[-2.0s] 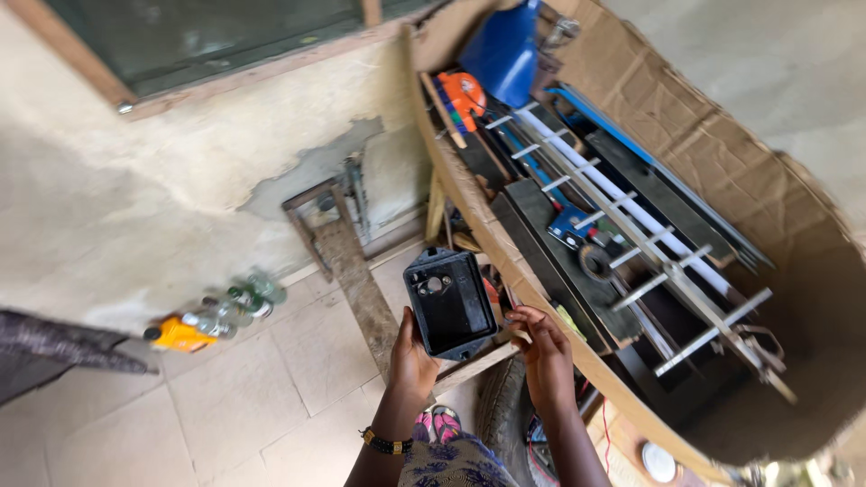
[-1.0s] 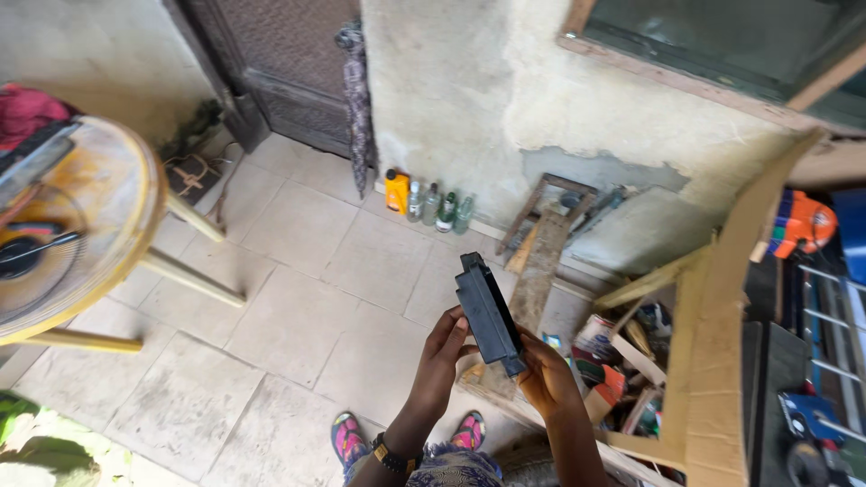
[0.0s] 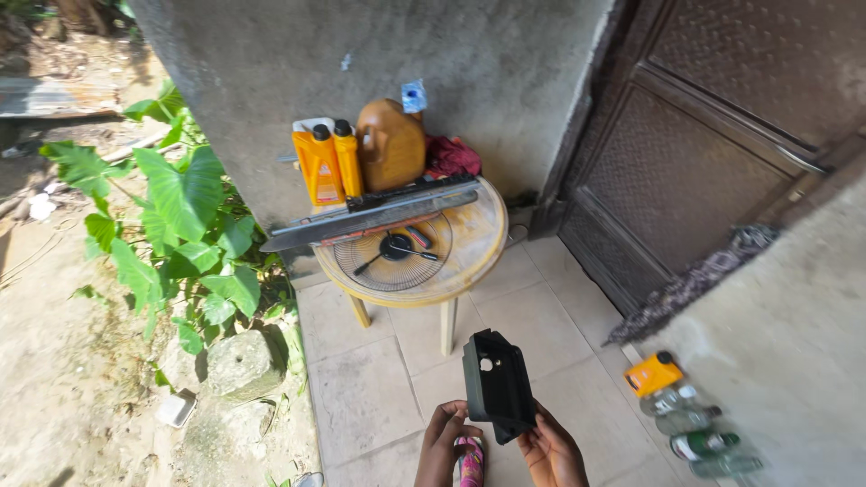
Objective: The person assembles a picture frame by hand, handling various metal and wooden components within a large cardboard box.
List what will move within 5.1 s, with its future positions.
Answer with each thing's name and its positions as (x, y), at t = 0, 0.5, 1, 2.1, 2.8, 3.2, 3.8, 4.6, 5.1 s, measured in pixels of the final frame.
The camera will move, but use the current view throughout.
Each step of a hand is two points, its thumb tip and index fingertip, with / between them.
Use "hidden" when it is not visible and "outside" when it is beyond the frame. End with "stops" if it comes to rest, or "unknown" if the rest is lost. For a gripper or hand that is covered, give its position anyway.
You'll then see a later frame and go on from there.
black plastic casing: (498, 386) (468, 326) (435, 289) (389, 279) stops
dark red cloth: (451, 157) (451, 157) (451, 157) (451, 157) (435, 163) (431, 162) (433, 164) (448, 172) (448, 172)
left hand: (461, 411)/(468, 406) (434, 321)/(421, 311) (410, 282)/(401, 282) (421, 187)/(428, 189) (450, 177)/(456, 179) (458, 185)/(461, 188) (471, 188)/(473, 192) (426, 172)/(440, 173) (486, 191)/(505, 207)
right hand: (541, 413)/(526, 395) (508, 306)/(495, 300) (460, 272)/(457, 261) (470, 192)/(467, 189) (464, 157)/(462, 155) (464, 155)/(471, 150) (469, 151)/(472, 145) (485, 159)/(465, 159) (482, 206)/(490, 201)

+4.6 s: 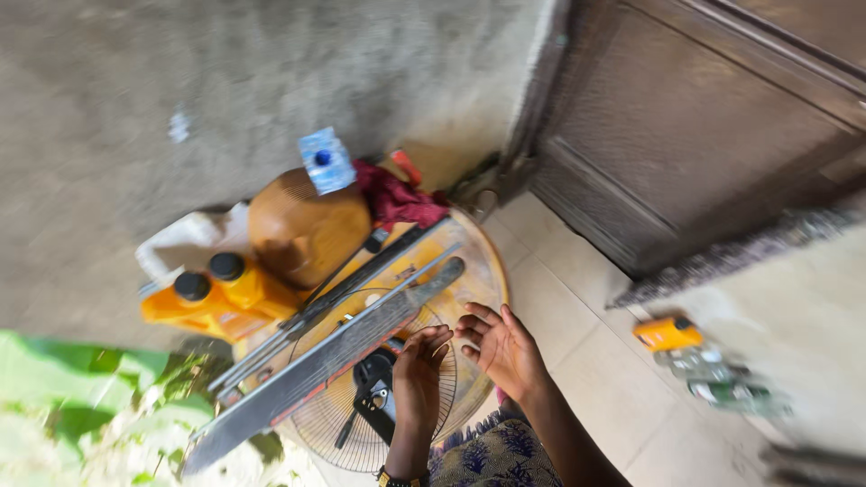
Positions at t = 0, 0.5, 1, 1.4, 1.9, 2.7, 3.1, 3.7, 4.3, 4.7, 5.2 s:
left hand: (410, 340)/(431, 329) (523, 362)/(546, 352) outside outside outside outside outside outside unknown
right hand: (503, 304)/(469, 306) (535, 419)/(533, 376) outside outside outside outside outside unknown

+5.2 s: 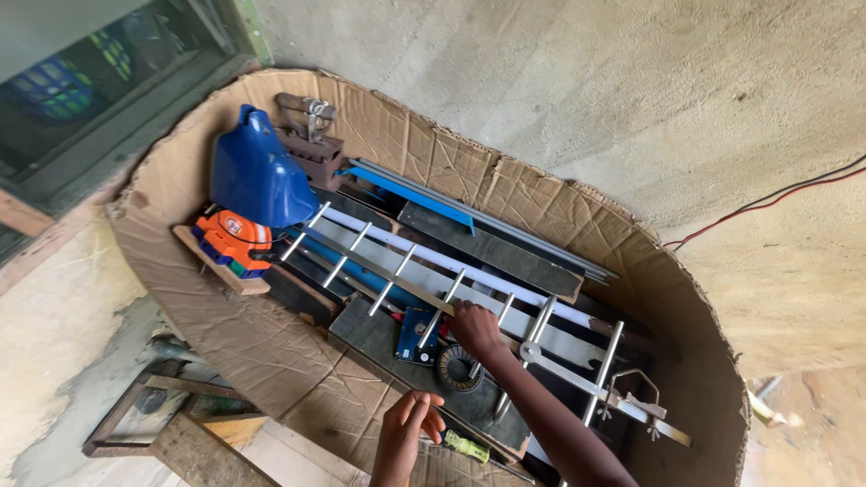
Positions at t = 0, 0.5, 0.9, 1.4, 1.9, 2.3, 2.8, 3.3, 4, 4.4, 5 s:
silver antenna with crossbars: (480, 325) (496, 323) (512, 329) (505, 327) (505, 317) (507, 318) (518, 321) stops
blue hard drive: (418, 337) (418, 337) (418, 337) (429, 325) (428, 341) (413, 373) (412, 371) (402, 373) (397, 362) (422, 338) (415, 386)
black L-shaped wooden board: (426, 376) (426, 376) (426, 376) (427, 376) (426, 379) (413, 404) (414, 401) (414, 412) (429, 426) (449, 418) (427, 423)
dark ribbed metal ring: (460, 368) (460, 368) (460, 368) (460, 368) (462, 374) (436, 423) (448, 397) stops
bent metal bar with blue handle: hidden hidden hidden hidden hidden (367, 324) (367, 324) (367, 324) (430, 412) (475, 383) (505, 276)
left hand: (424, 392)/(441, 405) (430, 381)/(444, 392) (422, 380)/(431, 382) (434, 371)/(418, 297) (423, 367)/(417, 312) (407, 397)/(412, 339) (402, 399)/(409, 349) (397, 400)/(412, 349) (398, 385)/(414, 344) (422, 357)/(442, 315) (404, 397)/(432, 382)
right hand: (442, 321)/(457, 309) (457, 316)/(469, 311) (467, 317)/(481, 310) (462, 320)/(479, 314) (462, 317)/(479, 305) (465, 320)/(481, 304) (462, 436)/(474, 391) (465, 464)/(486, 440) outside/(486, 448) (545, 442)/(534, 409) (562, 295)/(565, 280)

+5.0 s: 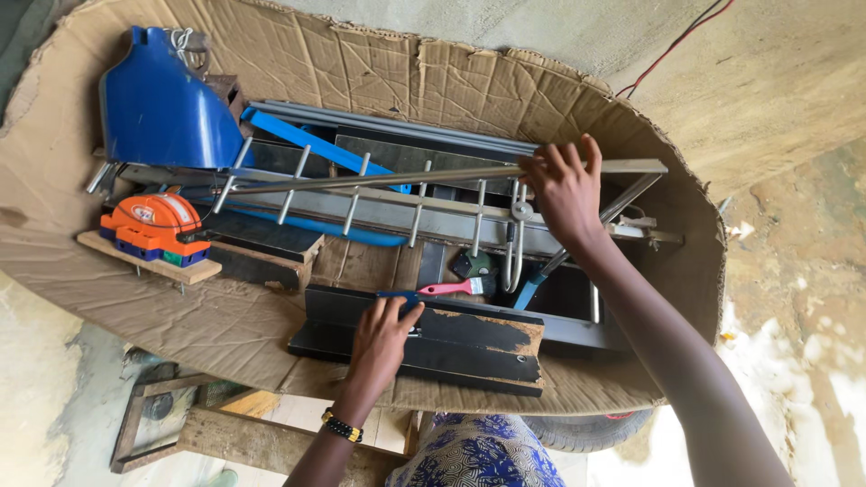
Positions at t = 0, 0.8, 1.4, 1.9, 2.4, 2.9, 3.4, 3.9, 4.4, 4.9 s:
silver antenna with crossbars: (467, 208) (467, 208) (467, 208) (482, 172) (481, 176) (477, 185) (483, 185) (474, 184) (468, 183) (465, 171)
blue hard drive: (405, 310) (415, 265) stops
black L-shaped wooden board: (422, 342) (384, 283) stops
bent metal bar with blue handle: (460, 174) (453, 166) (449, 162) (453, 131) (460, 151) (495, 214) (458, 229) (461, 233) (468, 231) (500, 247)
long grey saw blade: (392, 216) (392, 216) (392, 214) (388, 218) (396, 223) (404, 235) (411, 243) (412, 243) (428, 252) (450, 266)
gold picture frame: (568, 329) (568, 329) (568, 329) (568, 329) (568, 329) (568, 329) (568, 329) (552, 311) (535, 344) (541, 385)
left hand: (394, 325)/(417, 302) (470, 240)/(476, 242) (470, 227)/(469, 230) (472, 235)/(464, 233) (457, 251)/(475, 247) (439, 256)/(474, 259) (428, 256)/(468, 265) (431, 252)/(467, 261) (401, 257)/(454, 266) (484, 368)/(469, 310)
right hand: (522, 177)/(522, 160) (517, 171)/(517, 153) (519, 167)/(519, 148) (519, 128)/(515, 108) (535, 144)/(516, 122) (647, 276)/(644, 265) (644, 310)/(658, 304) (637, 318)/(626, 309) (604, 359)/(601, 336) (567, 381)/(566, 361)

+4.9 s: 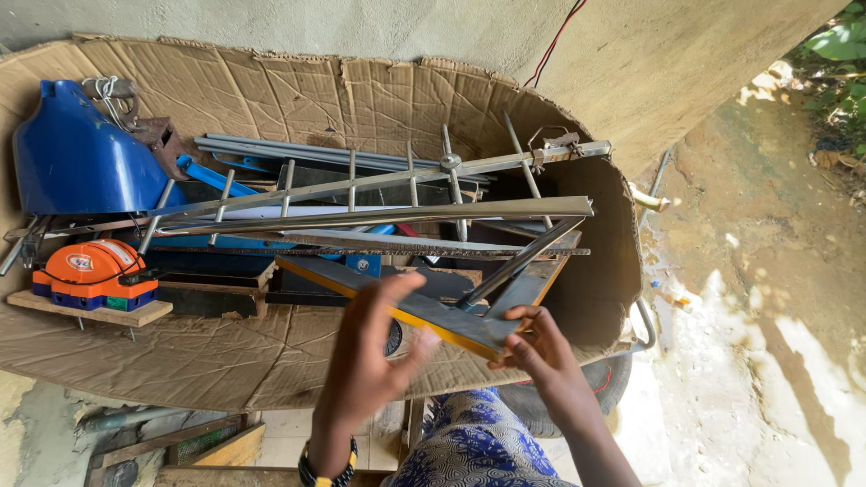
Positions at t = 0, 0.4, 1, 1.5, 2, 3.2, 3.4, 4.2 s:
bent metal bar with blue handle: (406, 214) (406, 214) (406, 214) (406, 214) (406, 214) (406, 214) (406, 214) (423, 275)
gold picture frame: (440, 291) (448, 271) (493, 281) (618, 406) outside (518, 350) (522, 358) (574, 410)
left hand: (427, 327)/(408, 280) (457, 313)/(444, 280) (443, 287)/(430, 267) (487, 289)/(452, 267) (449, 437)/(424, 388) (386, 377)/(368, 372) (388, 390)/(369, 381) (420, 406)/(411, 405)
right hand: (514, 336)/(511, 320) (554, 301)/(569, 255) (610, 252)/(613, 229) (683, 282)/(700, 253) (615, 335)/(648, 297) (535, 334)/(556, 293) (516, 335)/(541, 307) (499, 325)/(518, 323)

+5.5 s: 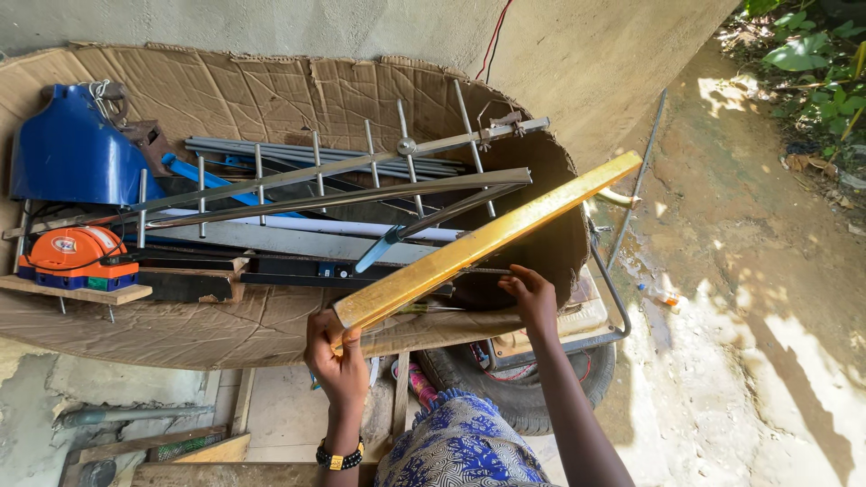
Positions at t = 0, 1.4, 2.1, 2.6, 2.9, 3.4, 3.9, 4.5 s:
gold picture frame: (467, 254) (441, 274) (427, 307) (480, 291) (425, 335) outside outside outside
left hand: (355, 323)/(345, 327) (332, 393)/(345, 408) (341, 476)/(361, 483) (414, 470)/(432, 464) outside outside outside outside
right hand: (514, 278)/(512, 266) (554, 329)/(548, 335) (559, 339)/(544, 325) (627, 333)/(623, 292) (580, 341)/(567, 297) (465, 421)/(438, 391) outside outside

